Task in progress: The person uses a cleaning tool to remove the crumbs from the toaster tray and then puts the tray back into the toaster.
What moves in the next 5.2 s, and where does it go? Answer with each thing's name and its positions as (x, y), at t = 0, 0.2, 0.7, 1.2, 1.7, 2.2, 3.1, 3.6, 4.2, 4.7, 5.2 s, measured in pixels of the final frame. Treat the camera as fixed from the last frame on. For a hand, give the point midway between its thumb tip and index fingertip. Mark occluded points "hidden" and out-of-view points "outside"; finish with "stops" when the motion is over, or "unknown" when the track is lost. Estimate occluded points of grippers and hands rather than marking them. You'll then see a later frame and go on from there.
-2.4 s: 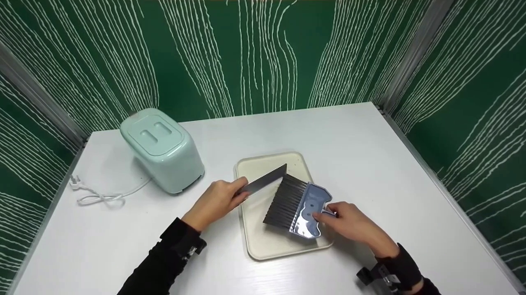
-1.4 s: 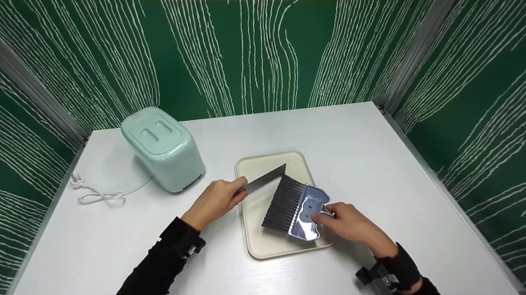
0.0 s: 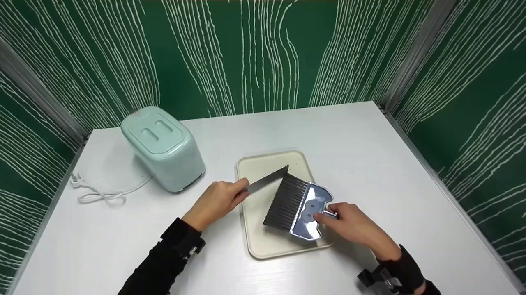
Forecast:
blue hand brush with black bristles: (300, 208) (299, 213) (288, 224) (279, 225) (290, 212) (300, 203) (299, 200) (300, 208) (293, 213) (297, 209) (300, 208)
right hand: (333, 218) (330, 222) (326, 229) (314, 229) (322, 219) (333, 212) (333, 211) (332, 216) (326, 221) (328, 217) (329, 217)

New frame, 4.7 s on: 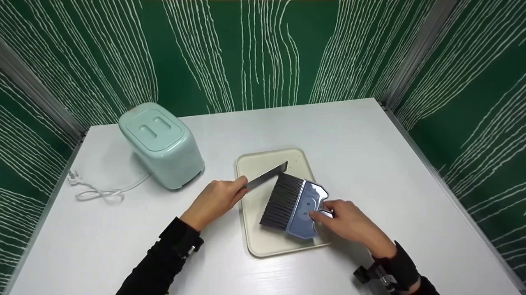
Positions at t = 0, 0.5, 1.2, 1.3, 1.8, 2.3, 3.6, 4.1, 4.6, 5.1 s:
blue hand brush with black bristles: (297, 207) (300, 206) (299, 207) (298, 207) (299, 199) (293, 209) (296, 205) (293, 205) (299, 199) (300, 197)

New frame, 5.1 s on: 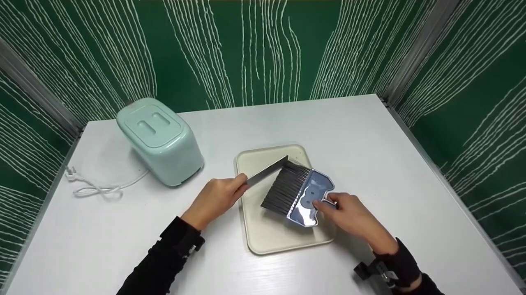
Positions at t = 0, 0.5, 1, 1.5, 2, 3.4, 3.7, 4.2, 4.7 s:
blue hand brush with black bristles: (301, 194) (299, 190) (300, 196) (293, 206) (292, 208) (316, 162) (317, 160) (311, 167) (313, 164)
right hand: (332, 206) (333, 204) (331, 208) (326, 216) (324, 217) (344, 187) (344, 184) (341, 188) (340, 183)

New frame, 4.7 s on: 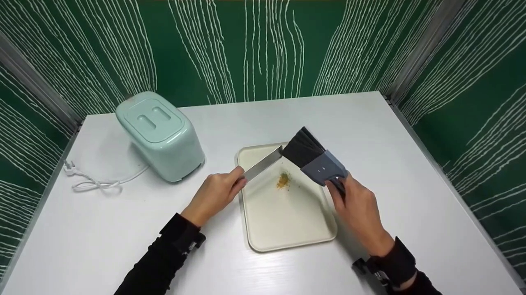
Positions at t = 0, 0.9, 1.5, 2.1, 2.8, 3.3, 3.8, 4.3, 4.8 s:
blue hand brush with black bristles: (316, 161) (294, 200) (292, 195) (294, 190) (294, 194) (292, 195) stops
right hand: (343, 181) (331, 212) (325, 210) (327, 205) (326, 208) (325, 211) stops

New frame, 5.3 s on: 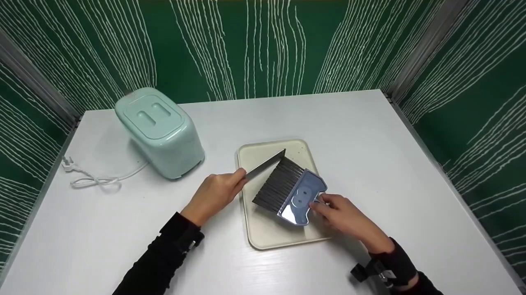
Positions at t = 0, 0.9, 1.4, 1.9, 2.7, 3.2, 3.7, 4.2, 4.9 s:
metal toaster crumb tray: (261, 167) (261, 167) (261, 165) (264, 165) (257, 162) (259, 162) (257, 160) (252, 159) (249, 157)
blue hand brush with black bristles: (293, 193) (293, 193) (293, 198) (277, 204) (296, 188) (298, 186) (311, 179) (352, 155) (357, 159)
right hand: (325, 208) (324, 207) (325, 210) (313, 213) (332, 201) (331, 199) (346, 193) (380, 175) (384, 172)

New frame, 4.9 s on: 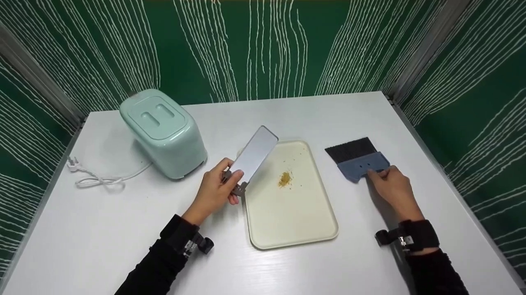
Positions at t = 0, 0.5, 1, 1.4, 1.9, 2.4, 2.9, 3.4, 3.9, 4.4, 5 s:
metal toaster crumb tray: (251, 158) (252, 157) (257, 153) (266, 155) (265, 157) (257, 160) (245, 166) (224, 185) (210, 192) (207, 191) (201, 186)
left hand: (252, 172) (253, 170) (259, 168) (270, 170) (272, 173) (264, 175) (239, 167) (196, 147) (184, 139) stops
right hand: (385, 173) (381, 173) (326, 171) (282, 178) (272, 177) (266, 177) (256, 181) (245, 199) (234, 203) (229, 199) (219, 192)

